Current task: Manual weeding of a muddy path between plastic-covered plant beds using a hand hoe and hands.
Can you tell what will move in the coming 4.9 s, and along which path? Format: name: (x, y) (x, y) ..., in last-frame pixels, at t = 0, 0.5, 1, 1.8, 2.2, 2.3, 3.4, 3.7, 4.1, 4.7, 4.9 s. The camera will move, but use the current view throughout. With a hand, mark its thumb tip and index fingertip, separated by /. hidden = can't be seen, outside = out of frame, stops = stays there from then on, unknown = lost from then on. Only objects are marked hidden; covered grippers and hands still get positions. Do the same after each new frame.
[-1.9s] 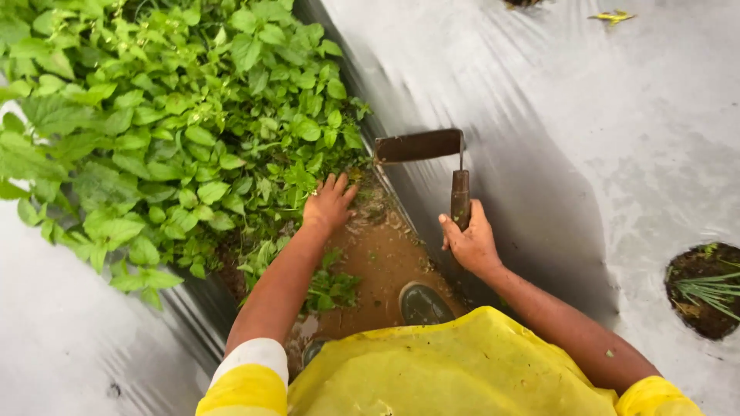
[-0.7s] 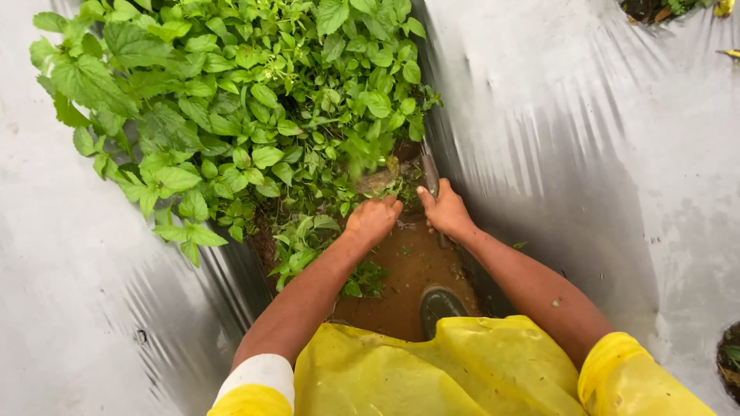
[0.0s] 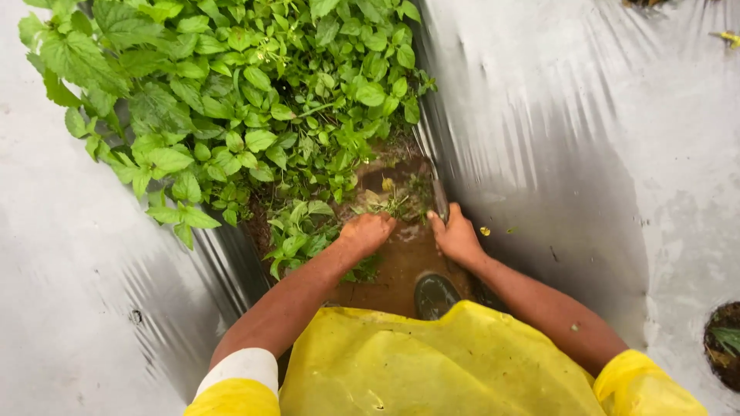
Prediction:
hand hoe with wooden handle: (431, 185) (439, 196) (419, 133) (414, 143) (419, 152) (416, 152) (416, 159) (419, 163) (419, 162) (427, 197) (439, 230)
left hand: (382, 225)/(384, 229) (369, 244)/(371, 249) (333, 243)/(340, 243) (349, 247)/(350, 239) (348, 241)/(353, 236) (348, 242)/(353, 237) (343, 252)/(353, 246) (343, 254)/(351, 249) stops
right hand: (431, 214)/(440, 222) (443, 234)/(450, 240) (418, 165)/(425, 172) (413, 175)/(424, 182) (414, 179)/(422, 188) (416, 186)/(425, 193) (410, 185)/(420, 191) (415, 187)/(430, 187) (418, 195)/(428, 200) (422, 219)/(429, 226) (443, 262)/(452, 266)

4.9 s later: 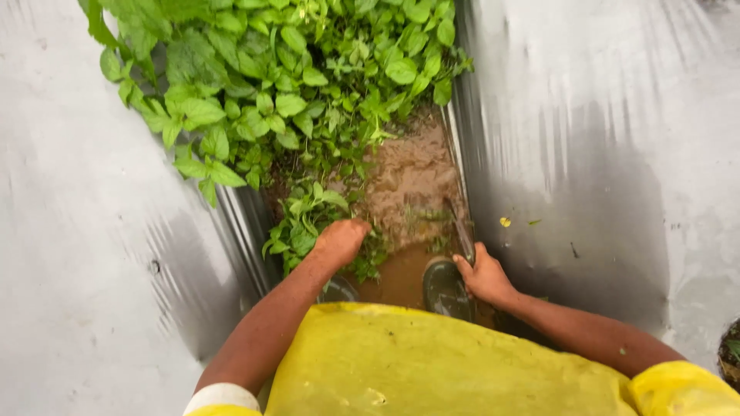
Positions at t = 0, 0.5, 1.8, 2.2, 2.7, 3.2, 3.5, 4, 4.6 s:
hand hoe with wooden handle: (456, 222) (463, 226) (451, 188) (454, 198) (456, 187) (454, 171) (421, 170) (418, 177) (399, 190)
bunch of uprooted green weeds: (314, 224) (314, 224) (305, 247) (306, 245) (351, 242) (353, 228) (295, 243) stops
left hand: (353, 241)/(364, 236) (356, 244)/(367, 238) (347, 288)/(342, 243) (333, 269)/(339, 248) (392, 267)/(396, 266) (389, 251)/(388, 256) (325, 250)/(327, 247) (322, 254)/(326, 245) (319, 253)/(321, 249)
right hand: (456, 254)/(464, 260) (463, 261)/(472, 267) (448, 219)/(455, 224) (450, 224)/(454, 231) (457, 221)/(465, 223) (449, 203)/(455, 207) (410, 204)/(422, 201) (409, 204)/(413, 210) (396, 217)/(401, 220)

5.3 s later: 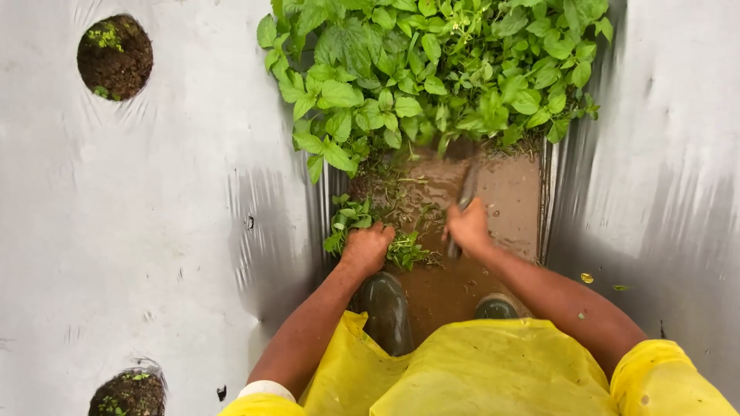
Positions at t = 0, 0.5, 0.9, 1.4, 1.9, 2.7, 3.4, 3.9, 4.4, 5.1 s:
hand hoe with wooden handle: (467, 179) (466, 176) (453, 165) (445, 164) (443, 176) (464, 176) (467, 184) (467, 197) (486, 191) (510, 196)
bunch of uprooted green weeds: (370, 231) (370, 231) (369, 230) (370, 230) (374, 233) (378, 238) (380, 240) (384, 248) (391, 252) (395, 261)
left hand: (380, 244)/(385, 237) (381, 244)/(385, 238) (380, 244)/(385, 238) (379, 246)/(384, 242) (381, 249)/(389, 242) (393, 249)/(393, 251) (389, 252)/(392, 250) (399, 262)/(403, 258) (407, 268)/(413, 265) (412, 277)/(422, 271)
right hand: (451, 205)/(457, 207) (454, 200)/(459, 202) (437, 187)/(442, 191) (431, 188)/(434, 189) (433, 207)/(436, 206) (453, 203)/(456, 203) (457, 209)/(462, 210) (464, 228)/(468, 226) (473, 221)/(477, 221) (497, 226)/(501, 227)

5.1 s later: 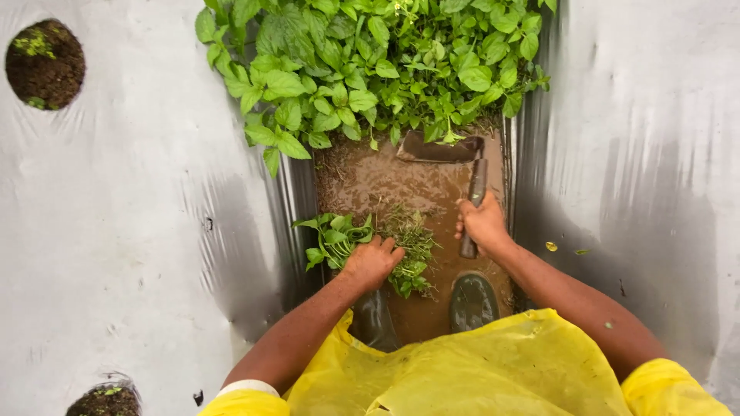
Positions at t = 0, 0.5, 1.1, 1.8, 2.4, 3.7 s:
hand hoe with wooden handle: (471, 171) (475, 235) (485, 208) (478, 232) (508, 218) (495, 216)
bunch of uprooted green weeds: (368, 247) (370, 233) (375, 256) stops
left hand: (386, 261)/(394, 254) (380, 253)/(408, 228) (395, 271)/(407, 263) (393, 276)/(408, 266) (395, 275)/(409, 266) (397, 282)/(426, 267)
right hand: (460, 202)/(465, 202) (475, 273)/(481, 271) (482, 241)/(488, 240) (483, 264)/(486, 262) (499, 264)/(506, 263) (486, 249)/(492, 248)

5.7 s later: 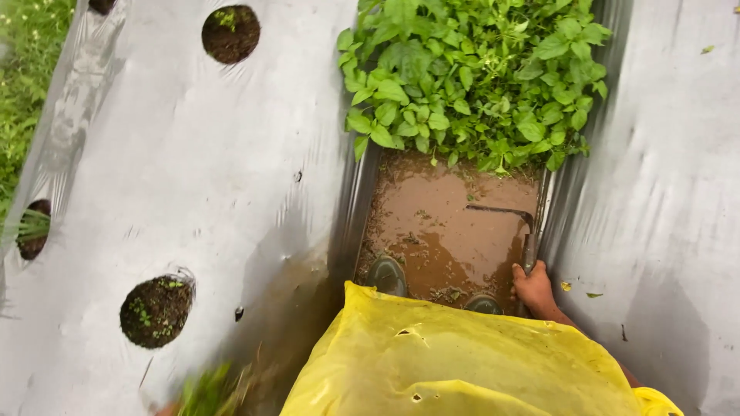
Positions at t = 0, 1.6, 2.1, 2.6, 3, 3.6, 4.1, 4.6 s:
hand hoe with wooden handle: (525, 233) (527, 191) (532, 189) (530, 199) (546, 202) (594, 161) (670, 82) (677, 101)
right hand: (515, 264)/(524, 269) (511, 214)/(516, 220) (518, 211)/(523, 217) (517, 220)/(519, 224) (528, 229)/(533, 235) (591, 199)/(606, 207) (643, 139)/(662, 144) (631, 143)/(641, 148)

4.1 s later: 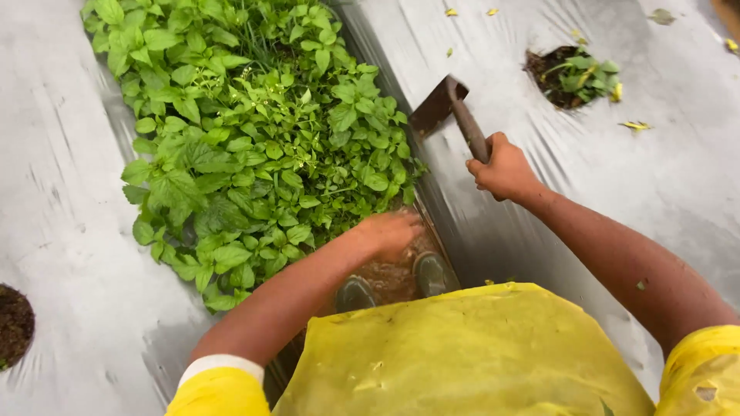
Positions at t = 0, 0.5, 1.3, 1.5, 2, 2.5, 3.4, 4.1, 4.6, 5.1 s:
hand hoe with wooden handle: (456, 111) (467, 111) (426, 160) (431, 152) (427, 169) (431, 155) (402, 182) (400, 190) (401, 184) (409, 201)
left hand: (412, 256)/(418, 235) (417, 209)/(451, 176) (368, 209)/(369, 210) (369, 209)/(370, 209) (363, 215)/(367, 212) (362, 221)/(366, 211) (361, 221)/(364, 211) (361, 226)/(363, 221) (364, 228)/(365, 228) (363, 231)/(363, 234)
right hand: (469, 164)/(483, 157) (461, 160)/(470, 159) (437, 202)/(451, 194) (436, 198)/(450, 191) (445, 209)/(459, 201) (439, 205)/(455, 198) (403, 207)/(408, 204) (407, 219)/(409, 214) (408, 212)/(408, 209) (418, 230)/(417, 226)

